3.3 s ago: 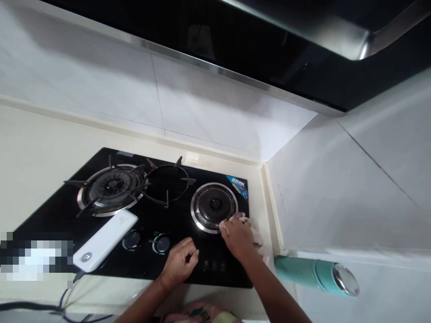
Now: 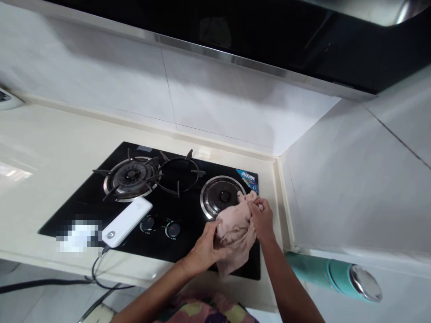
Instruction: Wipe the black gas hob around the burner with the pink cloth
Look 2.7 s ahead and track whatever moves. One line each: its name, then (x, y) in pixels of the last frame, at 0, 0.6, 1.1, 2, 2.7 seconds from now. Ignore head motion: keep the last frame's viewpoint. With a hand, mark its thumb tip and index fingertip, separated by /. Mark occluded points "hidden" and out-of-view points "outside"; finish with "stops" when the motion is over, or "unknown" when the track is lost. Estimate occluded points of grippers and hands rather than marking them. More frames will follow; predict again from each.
pink cloth: (236, 232) (225, 234) (215, 249) (197, 223) (219, 258)
left hand: (224, 249)/(221, 222) (208, 246)/(207, 227) (189, 271)/(198, 248) (149, 283)/(160, 272) (143, 289)/(152, 281)
right hand: (251, 201)/(252, 205) (216, 236)/(229, 218) (229, 239)/(234, 227) (193, 225)/(196, 206) (216, 270)/(217, 252)

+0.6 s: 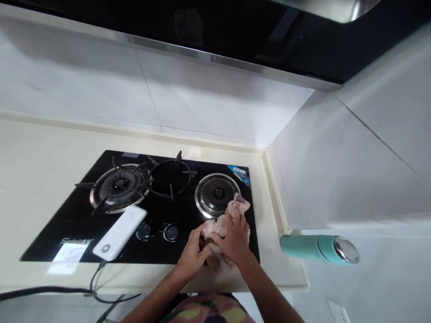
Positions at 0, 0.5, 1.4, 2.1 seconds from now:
pink cloth: (224, 230) (215, 245) (195, 223) (220, 253)
left hand: (208, 244)/(205, 225) (192, 270)/(198, 247) (154, 289)/(163, 276) (148, 296)/(156, 287)
right hand: (215, 233)/(226, 214) (228, 233)/(231, 221) (191, 225)/(192, 207) (219, 265)/(217, 247)

